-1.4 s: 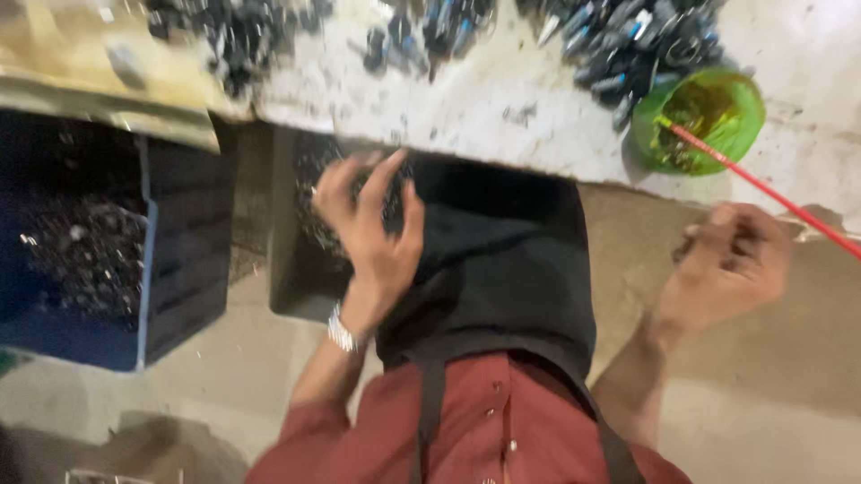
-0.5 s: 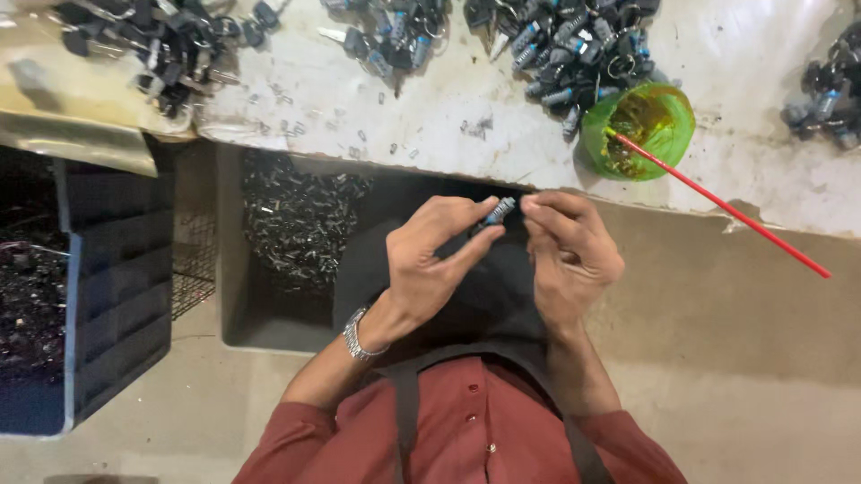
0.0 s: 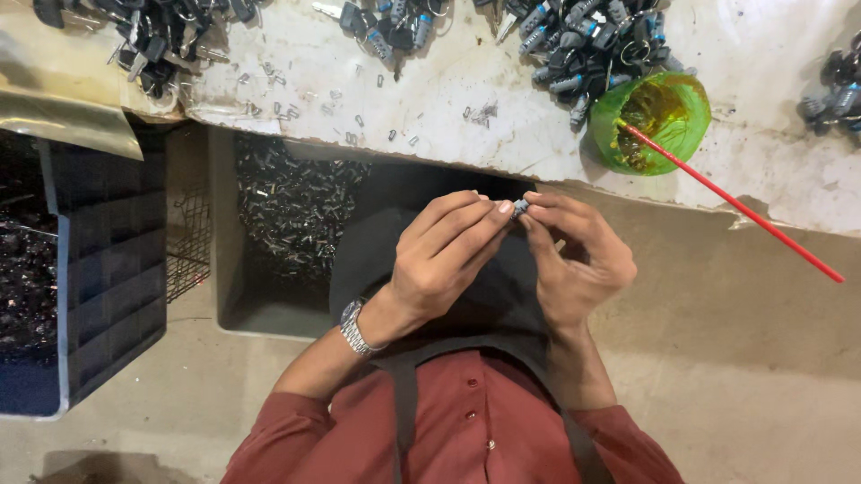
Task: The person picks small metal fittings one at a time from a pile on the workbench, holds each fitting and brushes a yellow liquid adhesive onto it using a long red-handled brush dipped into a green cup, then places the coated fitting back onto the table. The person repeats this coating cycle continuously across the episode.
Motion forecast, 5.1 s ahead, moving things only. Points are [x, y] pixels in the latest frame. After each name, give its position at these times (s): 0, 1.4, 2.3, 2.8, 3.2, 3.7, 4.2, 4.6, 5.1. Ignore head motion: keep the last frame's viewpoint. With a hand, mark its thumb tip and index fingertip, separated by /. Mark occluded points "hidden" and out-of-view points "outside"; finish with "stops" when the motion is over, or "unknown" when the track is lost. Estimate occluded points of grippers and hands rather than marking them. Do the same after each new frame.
long red-handled brush: [730, 199] [669, 242] [732, 216] stops
grey-blue lock cylinder with key: hidden hidden hidden [380, 106] [434, 151] [447, 153] [439, 148] [443, 148] [462, 168]
left hand: [504, 225]/[504, 203] [514, 211]/[506, 178] [375, 76]/[382, 27] [386, 130]/[375, 98] [439, 165]/[424, 130] [447, 170]/[436, 136] [443, 168]/[430, 132] [443, 171]/[435, 132] [464, 185]/[454, 153]
right hand: [527, 215]/[539, 213] [735, 267]/[700, 253] [591, 193]/[597, 194] [509, 143]/[515, 127] [531, 160]/[527, 135] [477, 187]/[485, 141] [480, 153]/[486, 128] [466, 153]/[464, 104] [514, 146]/[512, 129]

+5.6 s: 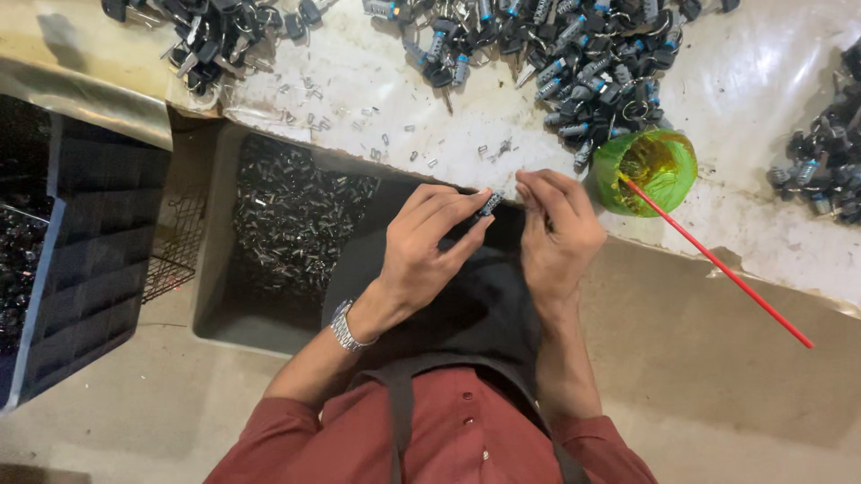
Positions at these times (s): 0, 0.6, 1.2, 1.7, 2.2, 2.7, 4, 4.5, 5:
grey-blue lock cylinder with key: [488, 206] [483, 209] [487, 224] [468, 196] [517, 239] [522, 243] hidden hidden hidden
left hand: [485, 221]/[486, 191] [485, 223]/[489, 195] [505, 235]/[504, 217] [478, 198]/[475, 170] [514, 252]/[515, 223] [515, 256]/[515, 228] [361, 237]/[347, 212] [486, 269]/[497, 247] [403, 72]/[406, 37]
right hand: [524, 187]/[526, 175] [518, 212]/[525, 202] [534, 229]/[540, 224] [546, 230]/[552, 223] [530, 237]/[543, 234] [578, 233]/[589, 241] [610, 237]/[611, 242] [510, 248]/[518, 236] [548, 227]/[545, 223]

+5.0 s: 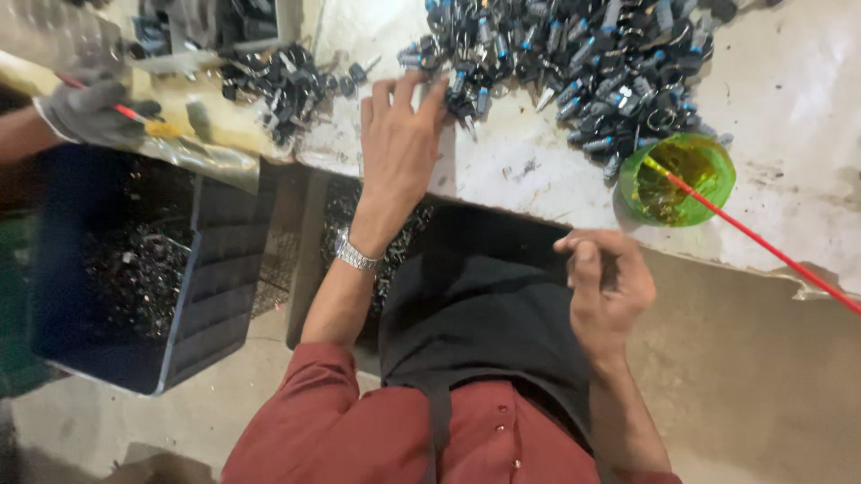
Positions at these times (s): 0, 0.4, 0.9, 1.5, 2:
long red-handled brush: [760, 242] [760, 242] [760, 242] [760, 242] [639, 278]
grey-blue lock cylinder with key: hidden [475, 221] [534, 263] [532, 261] [538, 240]
left hand: [439, 112]/[438, 83] [476, 231]/[474, 208] [516, 259]/[531, 261] [516, 259]/[534, 255] [516, 235]/[541, 238]
right hand: [584, 243]/[582, 239] [567, 252]/[571, 241] [549, 260]/[560, 254] [742, 271]/[752, 258] [704, 310]/[690, 294]

